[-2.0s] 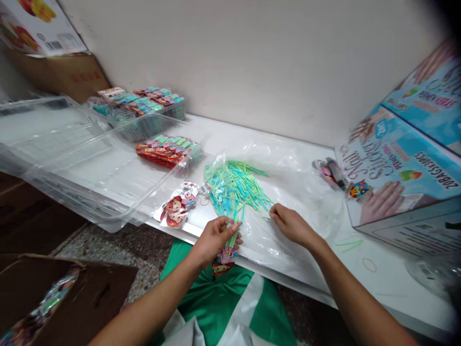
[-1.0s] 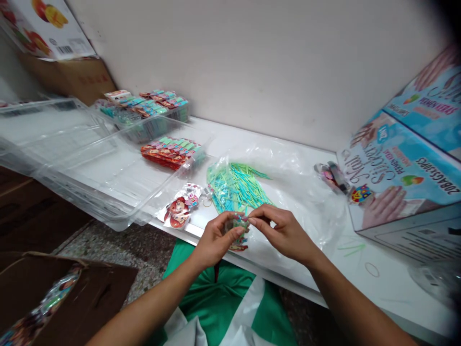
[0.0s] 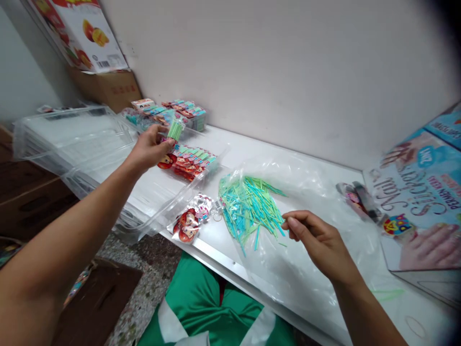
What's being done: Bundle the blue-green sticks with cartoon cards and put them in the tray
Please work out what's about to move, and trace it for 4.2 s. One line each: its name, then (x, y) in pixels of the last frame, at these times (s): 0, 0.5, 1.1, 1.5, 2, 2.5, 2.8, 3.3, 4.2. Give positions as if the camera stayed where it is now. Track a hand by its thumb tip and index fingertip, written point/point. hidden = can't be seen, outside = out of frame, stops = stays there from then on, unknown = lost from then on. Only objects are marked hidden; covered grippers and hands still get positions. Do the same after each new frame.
clear plastic bag of blue-green sticks: (268, 211) (268, 211) (268, 211) (263, 212) (270, 210) (279, 215) (282, 213) (278, 214) (277, 214)
cartoon card packet: (171, 142) (185, 158) hidden hidden hidden hidden hidden hidden hidden
left hand: (175, 143)/(170, 132) (184, 128)/(179, 130) (232, 218)/(233, 209) (208, 218)/(210, 206) (235, 175)/(229, 171) (261, 162)/(258, 162) (259, 149)/(260, 154) (258, 165)/(257, 165) unknown
right hand: (292, 222)/(285, 219) (286, 217)/(280, 217) (256, 176)/(244, 164) (255, 168)/(250, 168) (281, 159)/(272, 158) (283, 157)/(274, 156) (288, 146)/(278, 144) (273, 174)/(289, 146) (270, 159)/(272, 169)

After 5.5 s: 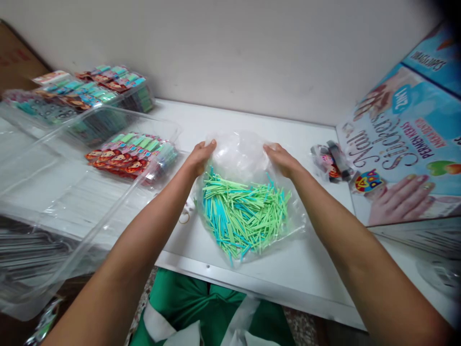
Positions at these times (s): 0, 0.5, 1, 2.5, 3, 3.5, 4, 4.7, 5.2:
clear plastic bag of blue-green sticks: (246, 200) (242, 202) (249, 200) (242, 214) stops
cartoon card packet: hidden hidden hidden hidden hidden hidden (132, 256) (146, 237) (121, 257)
small bunch of blue-green sticks: hidden hidden hidden hidden hidden (236, 206) (253, 199) (242, 230) (230, 240)
left hand: (220, 140)/(217, 146) (223, 141)/(225, 147) (219, 138)/(220, 151) (161, 233)/(154, 227) (167, 228)/(164, 213) (222, 186)/(235, 177) (208, 209)/(221, 195) (175, 223)/(169, 211) (132, 243)/(139, 230)
right hand: (262, 146)/(260, 150) (247, 151)/(243, 159) (281, 160)/(275, 169) unknown

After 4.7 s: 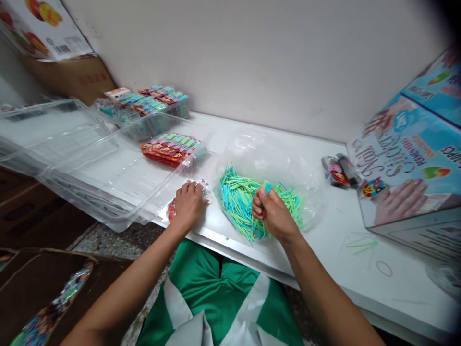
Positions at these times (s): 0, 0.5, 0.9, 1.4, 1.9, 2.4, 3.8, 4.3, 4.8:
cartoon card packet: (189, 200) (195, 187) (224, 198) (230, 225) (222, 233) (229, 225) (236, 260) (234, 253) (235, 258)
small bunch of blue-green sticks: (265, 192) (257, 196) (246, 208) (252, 200) (253, 208) (244, 218) (239, 230) stops
left hand: (207, 197)/(203, 188) (196, 186)/(197, 182) (225, 195)/(224, 198) (231, 208)/(228, 206) (238, 215)/(237, 220) (232, 221)/(237, 218) (249, 226)/(246, 228) (244, 223)/(242, 224) (246, 227)/(246, 230)
right hand: (261, 189)/(262, 199) (259, 186)/(258, 192) (246, 204)/(233, 206) (246, 202)/(242, 206) (251, 214)/(259, 221) (251, 228)/(258, 230) (251, 192)/(250, 189) (249, 213)/(250, 219) (251, 214)/(252, 218)

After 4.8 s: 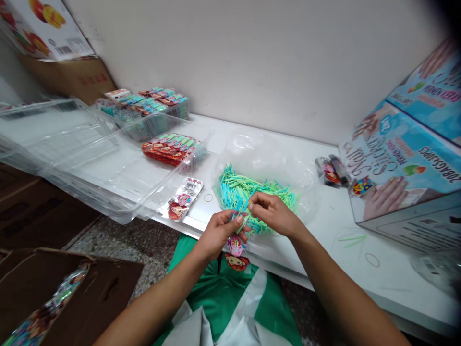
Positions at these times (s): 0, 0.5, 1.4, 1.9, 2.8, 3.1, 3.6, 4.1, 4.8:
cartoon card packet: (235, 243) (235, 245) (226, 249) (222, 246) (218, 246) (219, 244) (220, 244) stops
small bunch of blue-green sticks: (239, 218) (240, 220) (233, 223) (227, 221) (223, 217) (223, 217) (225, 217) (229, 215) (229, 215)
left hand: (245, 218)/(245, 222) (246, 220)/(247, 225) (239, 220)/(239, 228) (234, 217)/(234, 223) (227, 216)/(229, 219) (226, 215)/(228, 220) (230, 215)/(231, 220) (234, 219)/(234, 221) (235, 221)/(233, 221)
right hand: (249, 207)/(250, 211) (249, 208)/(248, 209) (249, 198)/(248, 198) (252, 178)/(249, 179) (254, 188)/(251, 185) (253, 185)/(254, 187) (259, 175)/(258, 178) (253, 181)/(253, 183) (251, 205)/(242, 202)

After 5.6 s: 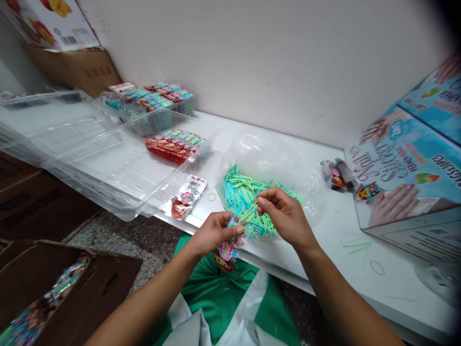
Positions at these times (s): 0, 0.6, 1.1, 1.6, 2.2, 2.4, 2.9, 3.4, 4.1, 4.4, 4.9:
cartoon card packet: (228, 246) (232, 231) (240, 209) (176, 138) (181, 144) hidden hidden hidden hidden hidden hidden
cartoon card packet: hidden hidden hidden (187, 195) (187, 195) (187, 195) (187, 195) (187, 197) (197, 200) (209, 217) (216, 227)
small bunch of blue-green sticks: (236, 220) (236, 213) (242, 207) (176, 122) hidden hidden hidden hidden hidden hidden hidden
left hand: (244, 230)/(243, 229) (242, 220)/(242, 213) (243, 228)/(243, 207) (185, 132)/(180, 123) (188, 126)/(188, 129) (207, 189)/(204, 183) (197, 195)/(195, 195) (197, 196)/(196, 198) (199, 186)/(197, 180) (212, 198)/(215, 194) (223, 208)/(221, 210)
right hand: (260, 201)/(258, 200) (250, 215)/(247, 198) (257, 208)/(263, 184) (280, 183)/(281, 171) (277, 189)/(273, 185) (265, 193)/(261, 190) (278, 208)/(272, 205) (242, 213)/(236, 214) (217, 201)/(220, 188) (219, 209)/(219, 212) (259, 205)/(264, 208)

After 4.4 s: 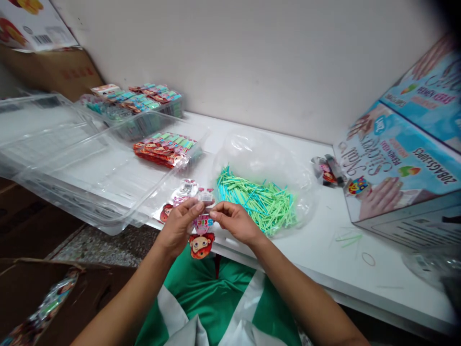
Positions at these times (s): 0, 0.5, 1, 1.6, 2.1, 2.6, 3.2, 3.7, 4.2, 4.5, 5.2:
cartoon card packet: (202, 225) (211, 234) (212, 230) (230, 222) (249, 221) (230, 193) (237, 200) (234, 208) (232, 206) (233, 206) (244, 212)
small bunch of green sticks: hidden hidden (260, 188) (263, 178) (259, 185) (256, 198) (252, 195) (253, 190) (250, 196) (250, 200) (247, 208)
left hand: (204, 205)/(208, 200) (216, 214)/(215, 215) (218, 208)/(219, 210) (237, 201)/(237, 204) (254, 203)/(257, 205) (235, 181)/(235, 185) (243, 184)/(241, 188) (244, 203)/(238, 203) (240, 207)/(235, 207) (238, 208)/(236, 207) (246, 218)/(249, 214)
right hand: (212, 215)/(213, 218) (254, 207)/(259, 209) (254, 189)/(259, 194) (262, 171)/(260, 174) (258, 185)/(254, 188) (255, 204)/(256, 209) (255, 200)/(250, 202) (256, 199)/(262, 203) (255, 206)/(262, 209) (256, 210)/(264, 213) (259, 216)/(240, 197)

